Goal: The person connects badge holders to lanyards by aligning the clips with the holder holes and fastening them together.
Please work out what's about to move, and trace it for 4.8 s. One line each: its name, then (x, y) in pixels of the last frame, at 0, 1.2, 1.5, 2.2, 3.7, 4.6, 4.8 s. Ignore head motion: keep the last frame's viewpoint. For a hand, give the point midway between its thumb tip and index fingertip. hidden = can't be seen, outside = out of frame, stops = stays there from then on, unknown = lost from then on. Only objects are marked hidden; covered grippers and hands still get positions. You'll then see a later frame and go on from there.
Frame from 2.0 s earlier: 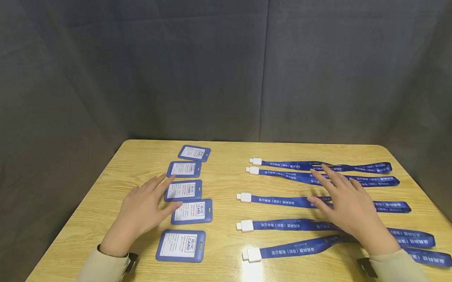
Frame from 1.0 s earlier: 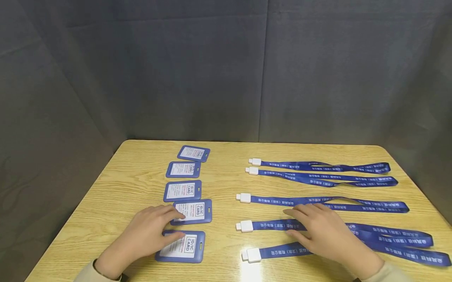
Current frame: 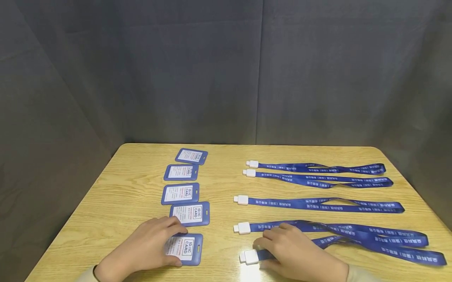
blue lanyard with white clip: (339, 240) (325, 240) (318, 239) (305, 237) (302, 237) stops
right hand: (255, 249) (237, 242) (230, 240) (220, 239) (216, 238) stops

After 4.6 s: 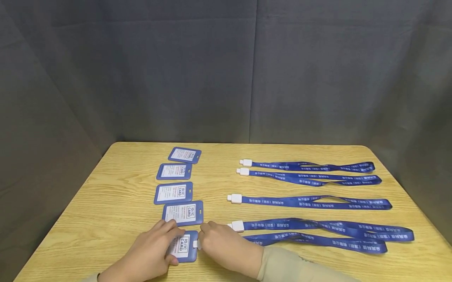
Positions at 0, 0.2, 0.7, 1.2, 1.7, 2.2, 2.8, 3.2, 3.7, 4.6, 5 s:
blue lanyard with white clip: (291, 237) (291, 236) (292, 235) (293, 236) (302, 235) stops
blue lanyard with white clip: (321, 225) (321, 225) (321, 225) (321, 225) (321, 225) (322, 223) (322, 224) (322, 224) (316, 222) (299, 217) (295, 215)
left hand: (186, 242) (186, 242) (186, 241) (189, 224) (190, 211) stops
right hand: (207, 235) (207, 235) (208, 235) (210, 229) (224, 218) (233, 216) (238, 221) (238, 219) (233, 214) (220, 207) (217, 205)

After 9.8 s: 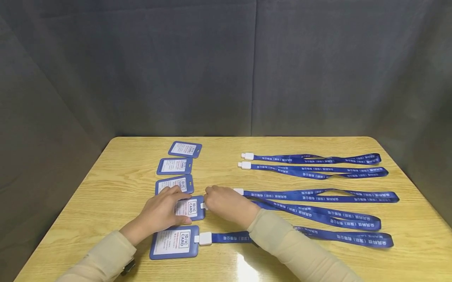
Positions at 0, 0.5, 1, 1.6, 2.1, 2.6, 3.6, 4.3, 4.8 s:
blue lanyard with white clip: (314, 194) (314, 194) (314, 194) (314, 194) (314, 194) (314, 194) (313, 194) (299, 190) (288, 187)
left hand: (194, 205) (194, 206) (194, 196) (187, 186) (187, 182) stops
right hand: (212, 199) (212, 203) (212, 204) (221, 192) (231, 184) (236, 187) (236, 191) (224, 185) (214, 182)

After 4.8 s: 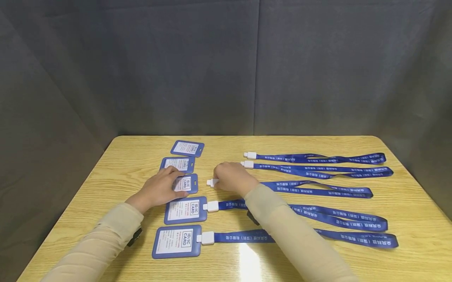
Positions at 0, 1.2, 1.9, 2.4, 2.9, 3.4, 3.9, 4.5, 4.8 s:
blue lanyard with white clip: (291, 186) (283, 183) (282, 183) (281, 183) stops
right hand: (217, 181) (212, 177) (210, 179) (208, 179) (207, 181) (205, 180) (204, 181) (202, 182) (200, 182)

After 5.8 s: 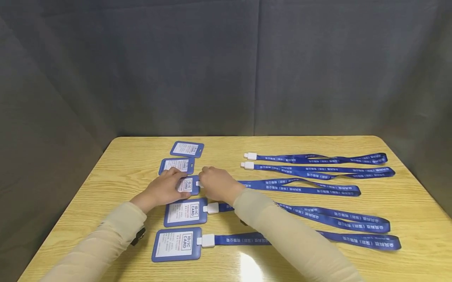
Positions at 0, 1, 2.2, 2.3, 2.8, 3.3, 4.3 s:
blue badge holder: (177, 166) (177, 166) (178, 166) (178, 166) (180, 166) (184, 166) (188, 167)
blue lanyard with white clip: (318, 172) (318, 172) (319, 173) (319, 173) (311, 172) (298, 170) (282, 169)
left hand: (192, 181) (187, 163) (188, 163) (188, 163) (191, 163) (193, 163) (197, 163)
right hand: (206, 183) (229, 165) (248, 164) (249, 165) (240, 166) (230, 166) (217, 164)

